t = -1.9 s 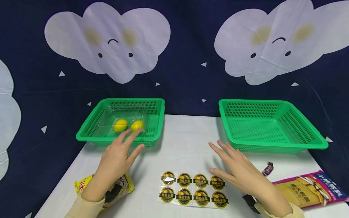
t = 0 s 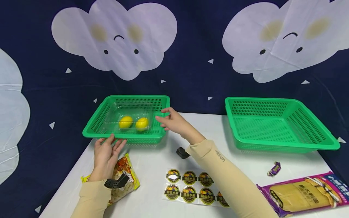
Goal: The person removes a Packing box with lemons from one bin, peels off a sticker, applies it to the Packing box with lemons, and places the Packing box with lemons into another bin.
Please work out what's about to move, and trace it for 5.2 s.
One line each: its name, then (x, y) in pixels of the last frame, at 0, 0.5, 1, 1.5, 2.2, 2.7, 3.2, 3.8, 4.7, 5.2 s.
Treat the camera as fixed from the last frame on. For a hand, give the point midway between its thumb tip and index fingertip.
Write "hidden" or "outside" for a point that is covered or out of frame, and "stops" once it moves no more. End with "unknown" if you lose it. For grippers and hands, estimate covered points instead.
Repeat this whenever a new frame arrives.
clear plastic box with lemons: (129, 117) (129, 117) (129, 117) (129, 117) (126, 116) (126, 117) (123, 114) (127, 108) (138, 105) (154, 107)
right hand: (159, 115) (150, 108) (150, 109) (146, 112) (140, 115) (141, 113) (143, 109) (149, 103) (162, 101) (179, 102)

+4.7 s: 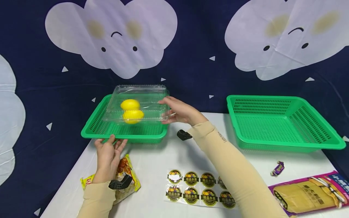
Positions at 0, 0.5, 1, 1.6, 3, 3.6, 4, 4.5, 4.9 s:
clear plastic box with lemons: (137, 105) (154, 107) (171, 111) (187, 118) (198, 135) (200, 140) stops
right hand: (162, 100) (180, 102) (196, 107) (213, 115) (222, 132) (222, 137) (221, 137) (224, 138) (226, 139)

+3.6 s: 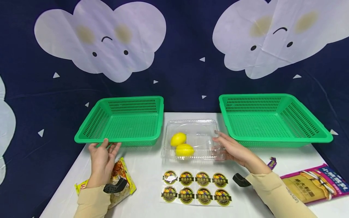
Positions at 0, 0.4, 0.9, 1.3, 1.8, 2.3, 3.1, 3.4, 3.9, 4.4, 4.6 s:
left hand: (103, 138) (102, 139) (102, 139) (104, 140) (116, 146) (152, 165) (161, 173) (162, 175) (163, 181) (165, 184) (166, 184)
right hand: (215, 136) (214, 136) (217, 137) (218, 138) (224, 146) (219, 177) (180, 187) (182, 189) (182, 189) (178, 188) (173, 185)

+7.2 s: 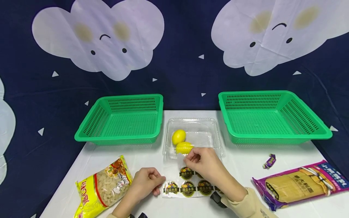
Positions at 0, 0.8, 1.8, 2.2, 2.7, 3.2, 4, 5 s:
round black and gold sticker: (184, 159) (180, 156) (180, 157) (180, 155) (181, 155) (182, 153) (188, 140) (192, 131)
left hand: (164, 181) (176, 158) (178, 158) (177, 159) (172, 157) (174, 154) (181, 141) (186, 132)
right hand: (187, 163) (186, 162) (186, 164) (184, 164) (189, 155) (192, 153) (198, 143) (201, 132)

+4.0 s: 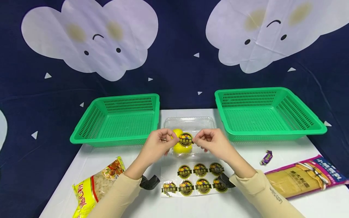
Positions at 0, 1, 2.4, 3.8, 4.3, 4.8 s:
round black and gold sticker: (185, 139) (190, 130) stops
left hand: (178, 140) (183, 131) (182, 134) (183, 132) (180, 131) (168, 138)
right hand: (195, 142) (198, 131) (197, 133) (195, 132) (206, 133) (236, 139)

